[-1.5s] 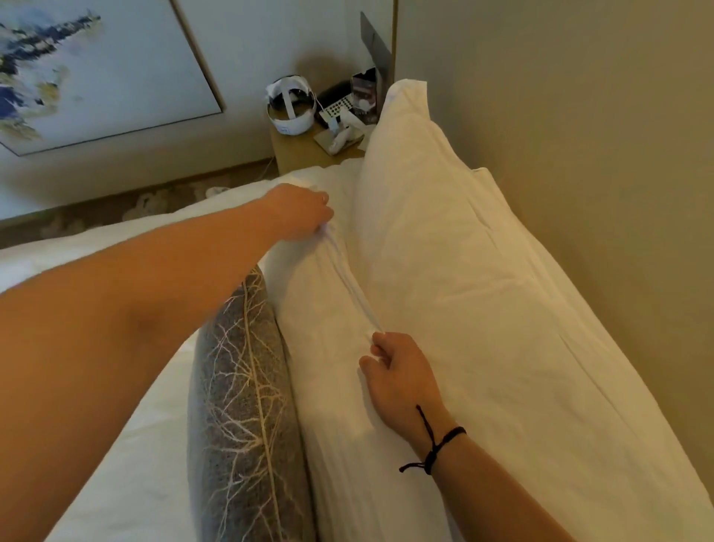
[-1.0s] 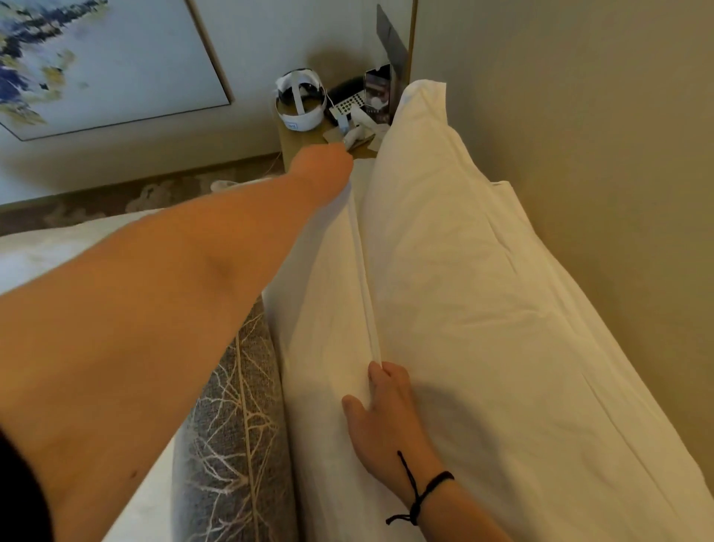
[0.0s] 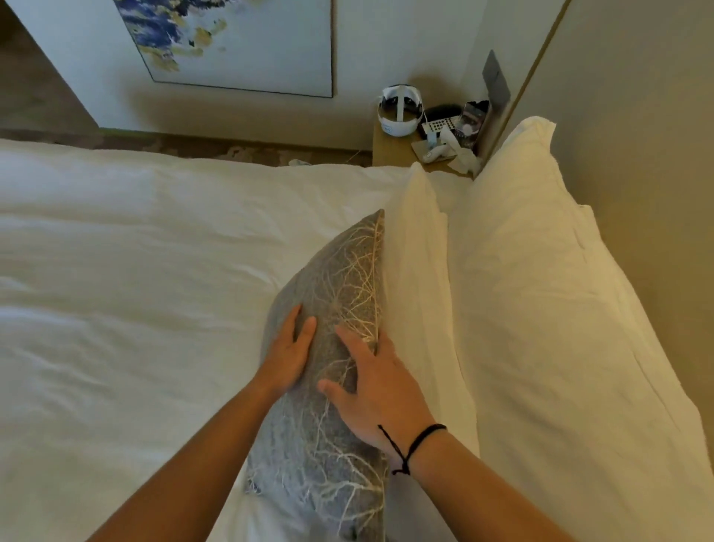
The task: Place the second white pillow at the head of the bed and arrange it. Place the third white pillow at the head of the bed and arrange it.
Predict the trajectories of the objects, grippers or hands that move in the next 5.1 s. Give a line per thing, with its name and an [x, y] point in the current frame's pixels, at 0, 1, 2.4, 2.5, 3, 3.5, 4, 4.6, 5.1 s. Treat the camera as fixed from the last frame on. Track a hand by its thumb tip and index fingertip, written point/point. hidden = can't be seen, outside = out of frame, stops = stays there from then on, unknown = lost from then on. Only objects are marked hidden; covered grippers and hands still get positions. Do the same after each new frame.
left hand: [314, 316]/[301, 302] [349, 322]/[334, 319] outside/[480, 531] outside unknown
right hand: [318, 378]/[339, 320] [380, 364]/[390, 314] outside outside unknown

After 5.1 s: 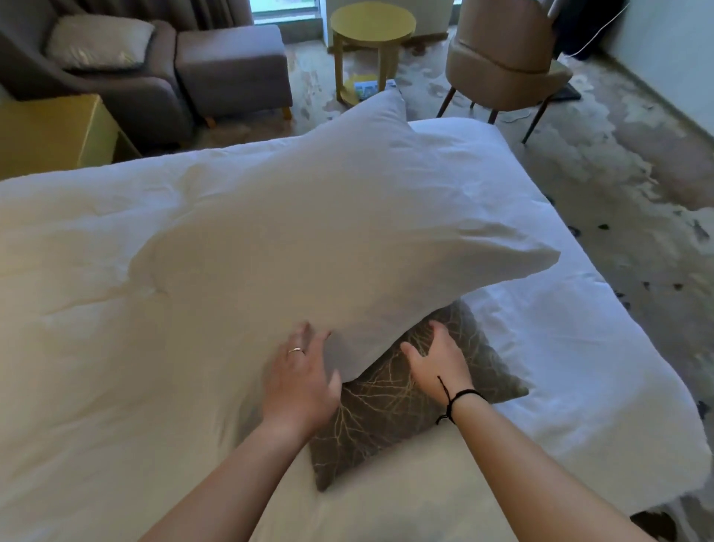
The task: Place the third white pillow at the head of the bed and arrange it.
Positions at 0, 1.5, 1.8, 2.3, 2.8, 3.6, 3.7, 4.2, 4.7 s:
large white pillow: [335, 240] [336, 288] [336, 274] [284, 284] [179, 378] [160, 426] [155, 434] [150, 446] [147, 449]
left hand: [335, 369]/[323, 328] [244, 343]/[251, 337] [235, 348]/[241, 343] [19, 199]/[33, 211] outside outside outside outside outside
right hand: [402, 341]/[430, 319] [284, 324]/[290, 328] [301, 306]/[298, 294] [97, 213]/[125, 218] [3, 396]/outside outside outside outside outside

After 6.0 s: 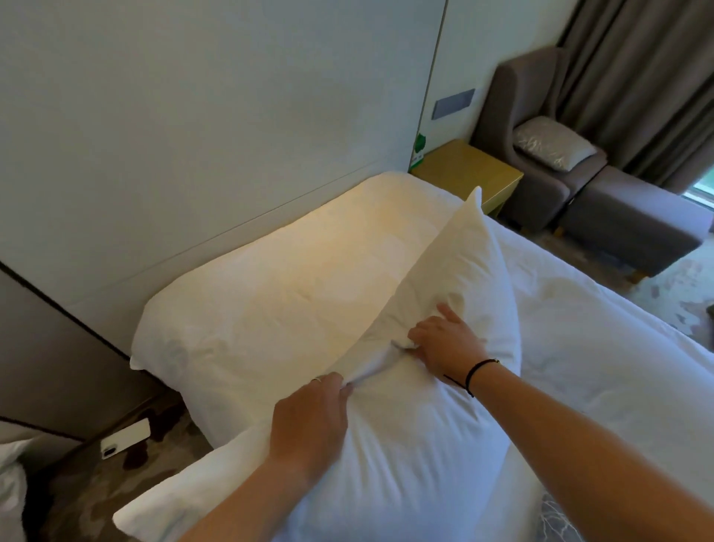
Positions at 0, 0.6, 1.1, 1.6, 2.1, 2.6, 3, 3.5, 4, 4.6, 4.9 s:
large white pillow: [390, 419] [308, 322] [289, 298] [289, 302] [327, 252] [333, 233] [318, 228] [313, 218] stops
left hand: [345, 383]/[335, 400] [213, 196]/[216, 207] [169, 228]/[164, 226] [180, 210]/[167, 222] [193, 99]/[185, 115] [228, 166]/[219, 173] [206, 148]/[193, 159] [249, 181]/[256, 167] [337, 268]/[343, 268] [454, 356]/[455, 345] [505, 357]/[504, 329]
right hand: [411, 344]/[418, 348] [316, 188]/[321, 205] [276, 231]/[278, 211] [293, 213]/[301, 225] [316, 99]/[319, 110] [257, 155]/[297, 154] [235, 156]/[272, 157] [253, 208]/[272, 216] [384, 317]/[394, 323] [519, 407]/[529, 409] [543, 402]/[557, 402]

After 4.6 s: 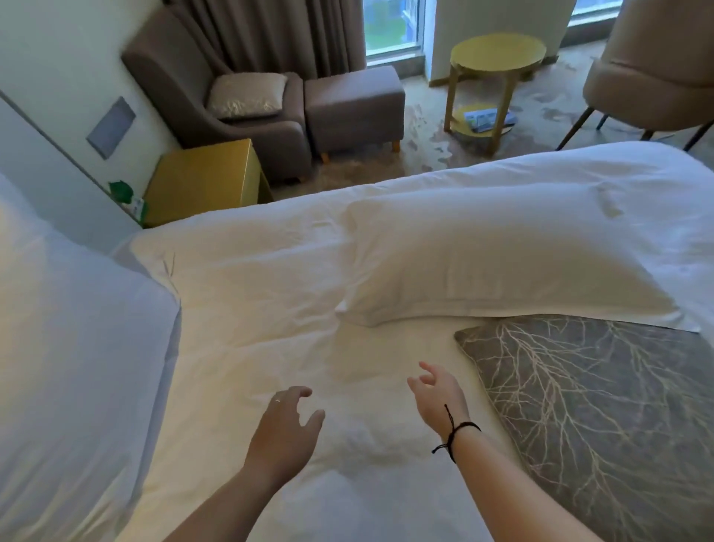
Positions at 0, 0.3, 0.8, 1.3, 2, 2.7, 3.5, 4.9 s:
smaller white pillow: [496, 257] [496, 257] [489, 256] [467, 301] [426, 339] [440, 339] [282, 365] [161, 375]
left hand: [322, 410]/[315, 392] [368, 332]/[345, 306] [377, 303]/[368, 312] [409, 396]/[391, 413] [318, 428]/[311, 375] [292, 441]/[302, 422] [54, 377]/[52, 350] outside
right hand: [412, 377]/[420, 364] [423, 341]/[431, 325] [436, 353]/[445, 333] [450, 406]/[440, 350] [354, 417]/[328, 370] [462, 357]/[451, 362] [151, 322]/[155, 316] [3, 442]/[34, 409]

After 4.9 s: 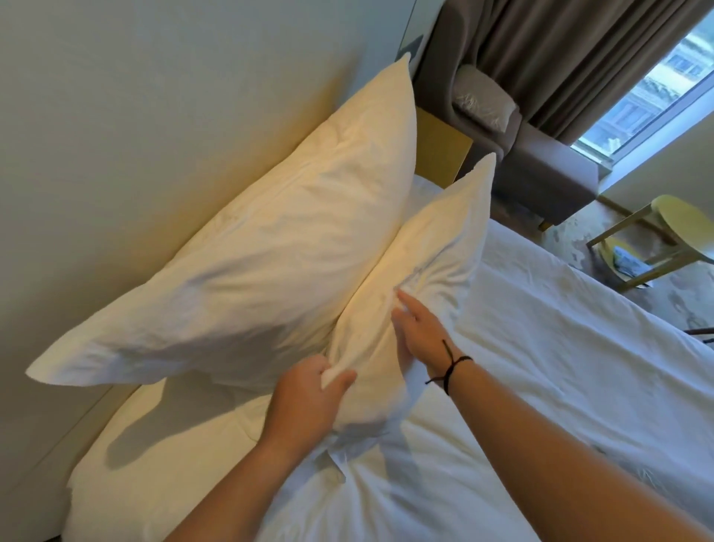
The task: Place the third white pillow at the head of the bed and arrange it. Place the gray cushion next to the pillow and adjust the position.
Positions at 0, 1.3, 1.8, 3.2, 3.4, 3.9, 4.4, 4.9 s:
smaller white pillow: [407, 307] [411, 293] stops
gray branch-patterned cushion: outside outside outside outside outside outside [510, 336] [477, 316]
left hand: [352, 370]/[327, 389] outside/[598, 535] outside outside outside outside [534, 394]/[521, 373] [387, 380]/[360, 335]
right hand: [394, 306]/[398, 290] outside outside outside outside outside [533, 316]/[519, 315] [445, 326]/[452, 299]

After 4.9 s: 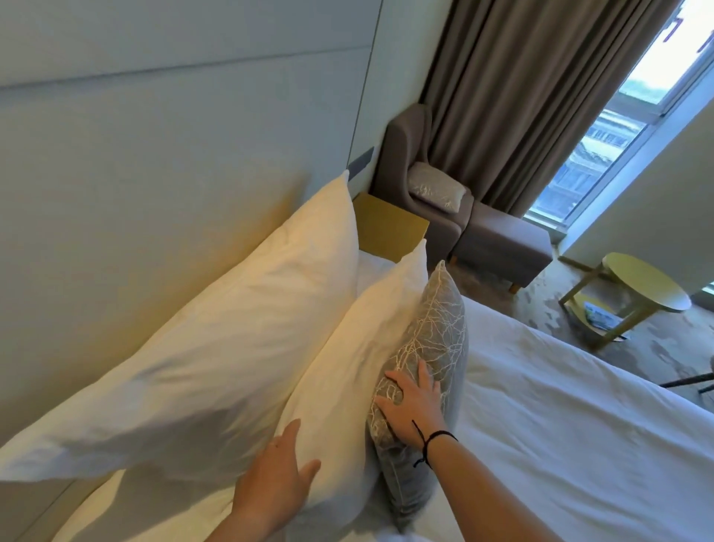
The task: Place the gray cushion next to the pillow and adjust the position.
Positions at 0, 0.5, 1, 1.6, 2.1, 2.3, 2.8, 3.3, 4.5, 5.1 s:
large white pillow: [229, 352] [229, 352] [229, 352] [229, 352] [244, 314] [248, 305] [268, 292] [278, 274] [237, 292] [210, 308]
left hand: [320, 457]/[299, 414] [240, 461]/[216, 431] [141, 392]/[116, 383] [197, 311]/[190, 301] [194, 278]/[174, 291] [181, 275]/[166, 285] [290, 235]/[289, 227] [281, 192]/[286, 195] [111, 326]/[105, 315] [47, 387]/[51, 380]
right hand: [376, 398]/[383, 372] [354, 390]/[358, 361] [317, 418]/[325, 382] [250, 357]/[269, 340] [262, 332]/[286, 323] [252, 320]/[275, 312] [296, 301]/[314, 298] [287, 288]/[307, 282] [164, 356]/[223, 323] [102, 406]/[177, 351]

